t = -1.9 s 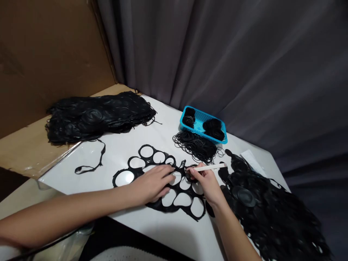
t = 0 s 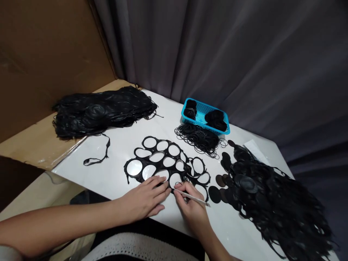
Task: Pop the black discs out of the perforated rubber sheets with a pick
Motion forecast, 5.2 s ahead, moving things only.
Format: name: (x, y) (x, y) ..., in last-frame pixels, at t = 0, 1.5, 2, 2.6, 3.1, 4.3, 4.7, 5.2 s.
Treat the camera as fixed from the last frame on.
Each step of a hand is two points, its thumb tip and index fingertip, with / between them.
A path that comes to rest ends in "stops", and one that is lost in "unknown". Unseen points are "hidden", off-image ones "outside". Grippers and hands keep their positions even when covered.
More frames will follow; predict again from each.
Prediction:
white pick tool: (192, 197) (213, 153) (252, 160) (243, 168) (231, 150) (203, 159) (190, 175) (237, 154)
perforated black rubber sheet: (165, 167) (174, 170) (183, 173) (183, 177) (183, 176) stops
bunch of thin black rubber rings: (185, 184) (200, 158) (229, 160) (225, 156) (225, 148) (197, 157) (189, 155) (219, 152)
left hand: (165, 206)/(172, 192) (193, 197)/(216, 191) (238, 229)/(244, 208) (180, 170)/(184, 153) (179, 176)/(185, 161) stops
right hand: (178, 190)/(178, 195) (200, 153)/(202, 157) (231, 155)/(235, 158) (229, 156)/(231, 152) (228, 148)/(231, 143) (191, 157)/(190, 161) (190, 162)/(185, 164) (220, 148)/(223, 156)

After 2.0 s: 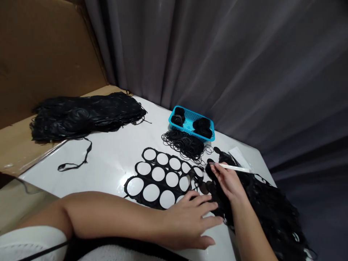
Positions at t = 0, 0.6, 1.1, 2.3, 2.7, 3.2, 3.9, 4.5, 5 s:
white pick tool: (232, 167) (224, 176) (213, 157) (187, 167) (173, 183) (218, 162) (191, 184) (188, 188) (186, 189)
bunch of thin black rubber rings: (212, 167) (208, 164) (208, 155) (181, 164) (173, 162) (202, 160) (173, 177) stops
left hand: (215, 240)/(221, 218) (163, 177)/(169, 160) (162, 184)/(169, 168) (163, 185)/(169, 169) (162, 185)/(169, 169) (161, 183)/(168, 167) (155, 199)/(165, 185) stops
right hand: (213, 162)/(218, 166) (211, 164)/(213, 160) (210, 156)/(213, 151) (174, 165)/(174, 169) (173, 170)/(169, 171) (202, 155)/(205, 164) (177, 176)/(179, 183) (171, 183)/(176, 190) (170, 184)/(173, 191)

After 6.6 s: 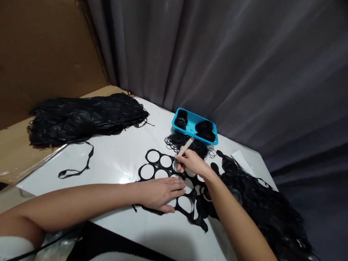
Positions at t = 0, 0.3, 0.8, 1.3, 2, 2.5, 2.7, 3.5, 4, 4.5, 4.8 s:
white pick tool: (185, 148) (165, 143) (159, 143) (171, 144) (176, 130) (197, 164) (196, 168) (190, 170) (189, 174) (194, 212) (192, 221)
bunch of thin black rubber rings: (177, 165) hidden hidden hidden (165, 146) (178, 167) (178, 168) (179, 169) (179, 171) (180, 192) (180, 200)
left hand: (175, 213)/(188, 193) (175, 213)/(188, 193) (175, 213)/(188, 194) (175, 214)/(187, 194) (180, 195)/(181, 189) (180, 173)/(179, 166) (177, 164)/(175, 157) (171, 156)/(179, 154) (173, 159)/(179, 153) (152, 233)/(170, 212) (151, 233)/(168, 219)
right hand: (176, 157)/(179, 160) (164, 156)/(164, 157) (161, 156)/(162, 156) (167, 153)/(167, 154) (162, 139)/(164, 142) (186, 162)/(189, 164) (185, 169)/(187, 169) (194, 170)/(193, 168) (193, 174)/(193, 171) (175, 203)/(179, 211) (174, 211)/(178, 220)

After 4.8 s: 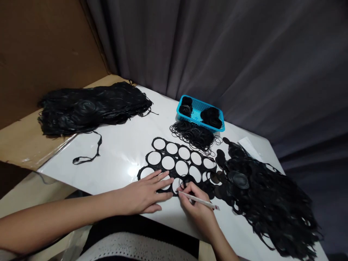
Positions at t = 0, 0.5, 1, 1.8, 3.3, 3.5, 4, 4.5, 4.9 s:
white pick tool: (198, 200) (194, 204) (182, 215) (182, 188) (183, 168) (181, 170) (181, 173) (177, 173) (210, 139)
bunch of thin black rubber rings: (186, 182) (184, 185) (181, 183) (167, 182) (168, 164) (167, 164) (167, 164) (170, 156) (194, 143)
left hand: (160, 210)/(176, 198) (160, 210)/(175, 198) (160, 209)/(175, 198) (147, 210)/(162, 194) (155, 190)/(164, 172) (155, 191)/(165, 173) (155, 190)/(164, 173) (153, 189)/(163, 174) (156, 187)/(165, 171)
right hand: (181, 192)/(185, 199) (179, 194)/(182, 202) (181, 192)/(177, 189) (166, 188)/(172, 194) (169, 169)/(173, 172) (168, 170)/(172, 175) (168, 169)/(171, 175) (178, 163)/(171, 158) (191, 138)/(198, 144)

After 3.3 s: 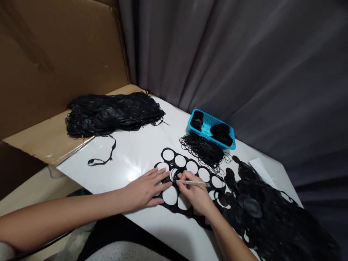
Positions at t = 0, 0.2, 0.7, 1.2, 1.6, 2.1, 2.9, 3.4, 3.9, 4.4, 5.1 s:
white pick tool: (193, 183) (191, 185) (191, 188) (186, 187) (223, 156) (214, 158) (193, 166) (219, 150) (203, 145) (200, 145) (190, 157)
perforated black rubber sheet: (188, 185) (187, 185) (187, 184) (187, 183) (188, 184) (187, 183) (185, 183) (188, 182) (185, 183) (184, 182) (181, 181)
bunch of thin black rubber rings: (177, 175) (177, 175) (177, 176) (180, 167) (205, 157) (194, 156) (185, 161) (213, 146) (186, 151) (184, 146) (174, 155)
left hand: (162, 201)/(173, 183) (162, 202)/(173, 185) (161, 201)/(172, 185) (160, 200)/(171, 185) (164, 199)/(174, 183) (171, 191)/(177, 173) (170, 190)/(176, 174) (170, 191)/(177, 173) (169, 191)/(176, 174) (167, 187)/(171, 169) (160, 185)/(165, 171)
right hand: (179, 181)/(182, 185) (177, 182)/(181, 188) (177, 181)/(180, 188) (187, 176)/(180, 170) (203, 153)/(210, 159) (197, 154)/(201, 158) (181, 164)/(184, 170) (211, 147)/(212, 151) (192, 145)/(196, 146) (184, 144)/(190, 148) (174, 154)/(177, 160)

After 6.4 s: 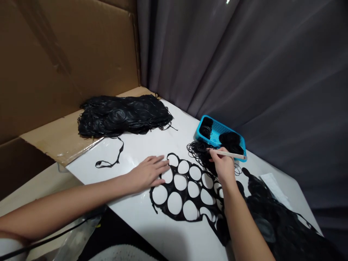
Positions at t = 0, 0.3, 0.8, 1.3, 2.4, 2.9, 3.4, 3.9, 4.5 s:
white pick tool: (228, 154) (211, 168) (187, 203) (182, 209) (226, 195) (211, 213) (254, 202) (270, 189) (312, 179)
perforated black rubber sheet: (189, 191) (187, 192) (192, 192) (191, 192) (198, 187) (202, 186) (208, 186) (209, 194) (219, 189)
bunch of thin black rubber rings: (211, 154) (188, 168) (177, 188) (173, 191) (198, 181) (201, 181) (234, 179) (233, 182) (255, 160)
left hand: (166, 181)/(171, 169) (156, 168)/(161, 168) (150, 216)/(158, 209) (149, 216)/(158, 210) (183, 194)/(183, 193) (192, 183)/(186, 189) (171, 176)/(168, 175) (198, 180)/(189, 175) (254, 160)/(251, 149)
right hand: (211, 148)/(215, 154) (194, 165)/(199, 166) (169, 200)/(172, 207) (166, 204)/(167, 212) (201, 183)/(203, 193) (199, 188)/(197, 197) (232, 178)/(231, 188) (242, 179)/(246, 189) (274, 169)/(278, 178)

